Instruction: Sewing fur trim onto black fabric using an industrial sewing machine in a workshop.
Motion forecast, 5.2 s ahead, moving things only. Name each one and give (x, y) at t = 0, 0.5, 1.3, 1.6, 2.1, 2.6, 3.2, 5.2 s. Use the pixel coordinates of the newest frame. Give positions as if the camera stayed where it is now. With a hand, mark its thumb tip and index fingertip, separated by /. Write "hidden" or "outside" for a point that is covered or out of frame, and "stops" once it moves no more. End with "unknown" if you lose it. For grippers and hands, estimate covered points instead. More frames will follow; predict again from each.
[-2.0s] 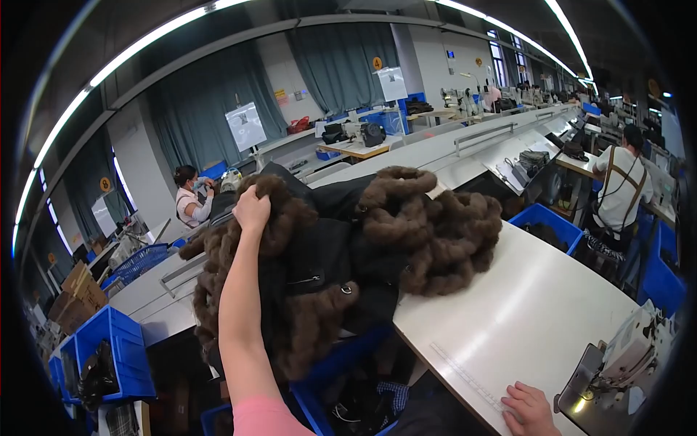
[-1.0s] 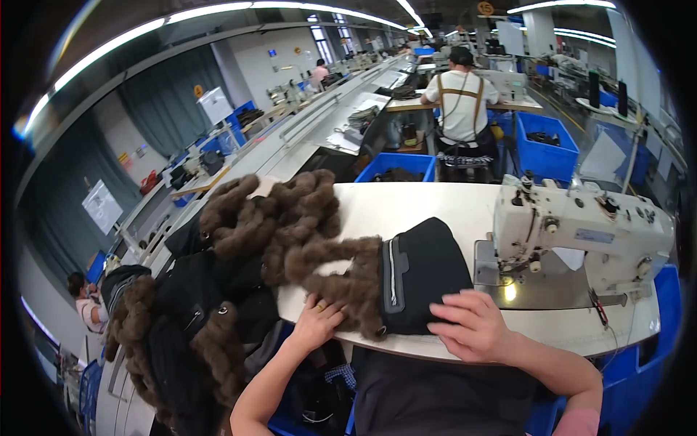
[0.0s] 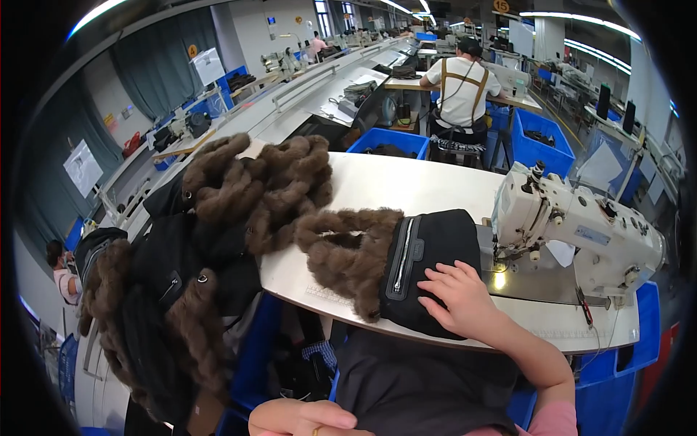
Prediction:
black zippered bag with brown fur handles: (401, 267) (401, 267) (400, 271) (404, 276) (425, 320) (414, 321) (419, 317) (433, 311)
left hand: outside outside (382, 292)/(367, 283) (383, 303)/(374, 299) (386, 332)/(382, 315) (378, 327)/(379, 314) (377, 334)/(378, 323) (403, 326)/(419, 330)
right hand: (426, 303)/(426, 286) (416, 310)/(417, 292) (390, 296)/(392, 287) (405, 303)/(404, 296) (439, 247)/(440, 238) (429, 303)/(407, 251) (445, 279)/(432, 230) (374, 379)/(398, 372)

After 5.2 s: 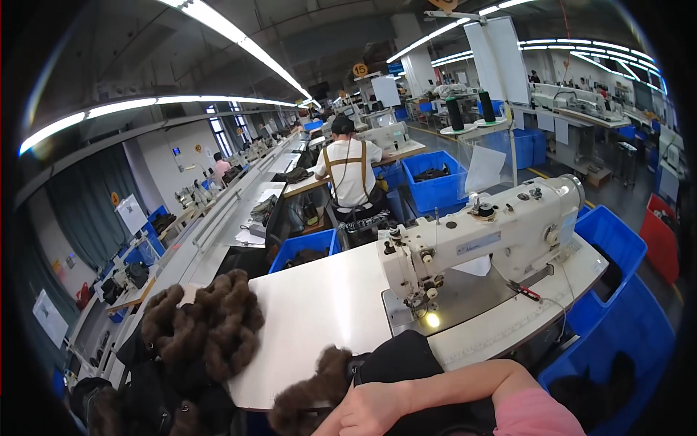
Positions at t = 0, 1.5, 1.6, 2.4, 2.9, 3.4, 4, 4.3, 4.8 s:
black zippered bag with brown fur handles: (376, 373) outside outside (376, 393) (375, 396) (362, 404) (360, 399) (362, 406) (362, 417)
left hand: (354, 394)/(368, 392) outside outside (362, 421)/(368, 415) (374, 405)/(378, 399) (364, 403)/(365, 396) (393, 393)/(392, 380) (389, 397)/(389, 386) (388, 399)/(380, 389)
right hand: outside/(363, 428) (369, 401)/(365, 398) (371, 399)/(368, 398) (413, 328)/(422, 353) (400, 369)/(387, 346) (387, 389)/(382, 377) (388, 386)/(384, 360) (410, 386)/(400, 363) (395, 400)/(389, 387)

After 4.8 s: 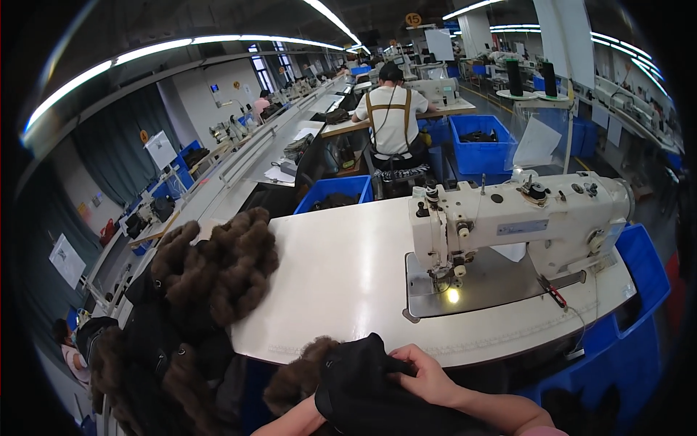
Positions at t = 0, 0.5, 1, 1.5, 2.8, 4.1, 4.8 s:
black zippered bag with brown fur handles: (354, 387) (370, 365) (367, 361) (374, 366) (383, 325) (348, 322) (353, 325)
left hand: (384, 374)/(379, 361) (407, 393)/(410, 380) (384, 407)/(388, 396) (371, 412)/(375, 411) (397, 364)/(384, 354) (348, 345)/(351, 330) (357, 349)/(355, 326)
right hand: (391, 377)/(389, 360) (354, 419)/(339, 406) (379, 416)/(385, 406) (413, 429)/(424, 424) (408, 351)/(399, 337) (380, 360)/(377, 342) (391, 374)/(384, 369)

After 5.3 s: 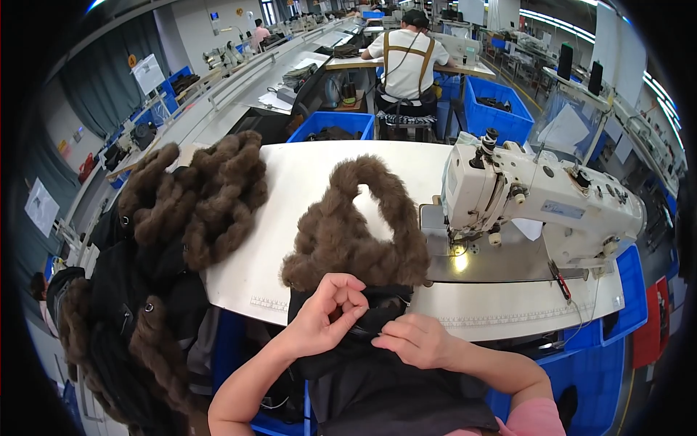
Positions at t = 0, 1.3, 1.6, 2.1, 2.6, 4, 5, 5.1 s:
black zippered bag with brown fur handles: (355, 281) (334, 273) (347, 252) (351, 262) (343, 251) (364, 284) (369, 270) (366, 272)
left hand: (364, 314)/(363, 291) (367, 318)/(352, 311) (364, 309)/(351, 302) (371, 319)/(369, 311) (352, 312)/(347, 304) (369, 350)/(371, 323) (366, 362)/(375, 332) (362, 363)/(376, 336)
right hand: (387, 342)/(381, 335) (356, 289)/(331, 239) (357, 262)/(342, 220) (381, 283)/(372, 249) (365, 312)/(365, 302) (393, 324)/(399, 329) (386, 300)/(396, 316) (392, 307)/(404, 319)

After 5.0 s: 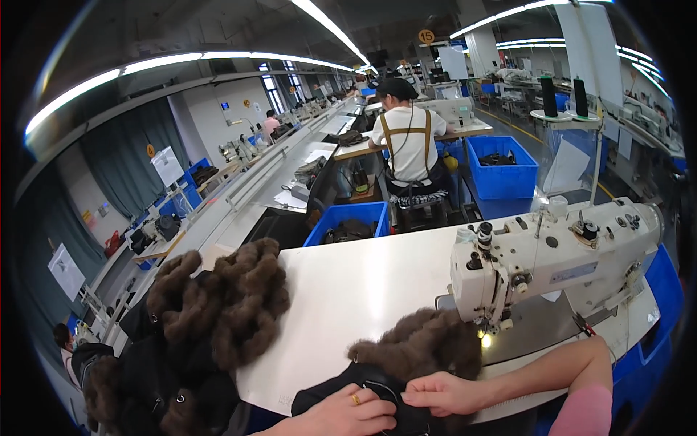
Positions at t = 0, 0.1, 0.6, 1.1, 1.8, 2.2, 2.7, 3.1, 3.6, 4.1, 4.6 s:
black zippered bag with brown fur handles: (387, 373) (385, 374) (394, 355) (393, 358) (387, 354) (382, 360) (378, 352) (378, 356) (366, 352) stops
left hand: outside/(393, 428) outside/(395, 430) (405, 425)/(419, 407) (370, 435)/(390, 430) (412, 413)/(414, 400) (400, 415)/(404, 408) (386, 385)/(389, 380) (381, 392)/(385, 391) (381, 396)/(375, 391) (372, 396)/(380, 387) (372, 396)/(382, 385)
right hand: (405, 397)/(416, 409) (412, 402)/(425, 411) (414, 412)/(435, 409) (431, 394)/(454, 392) (436, 407)/(432, 405) (419, 421)/(426, 409) (417, 390)/(408, 384) (400, 405)/(407, 393) (400, 397)/(406, 385) (401, 393)/(402, 386) (402, 384)/(404, 384)

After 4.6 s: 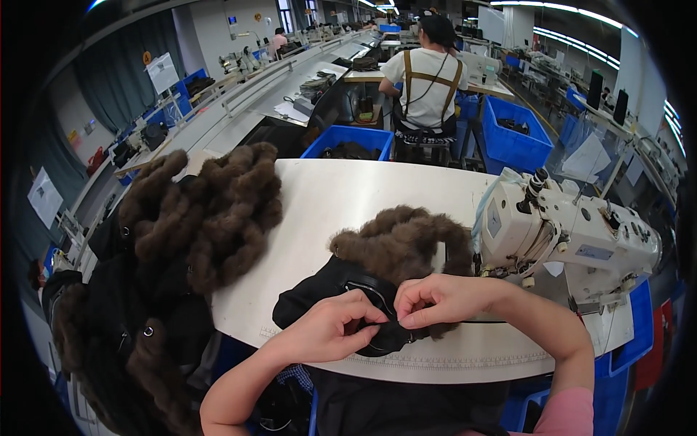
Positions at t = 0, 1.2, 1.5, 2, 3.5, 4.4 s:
black zippered bag with brown fur handles: (368, 281) (365, 274) (368, 273) (369, 273) (365, 267) (384, 264)
left hand: (372, 335)/(384, 323) (373, 333)/(376, 323) (375, 332)/(377, 324) (381, 335)/(377, 327) (385, 333)/(372, 324) (426, 324)/(428, 314)
right hand: (407, 325)/(407, 325) (394, 330)/(398, 324) (391, 333)/(396, 326) (396, 340)/(402, 333) (396, 329)/(390, 323) (448, 313)/(444, 307)

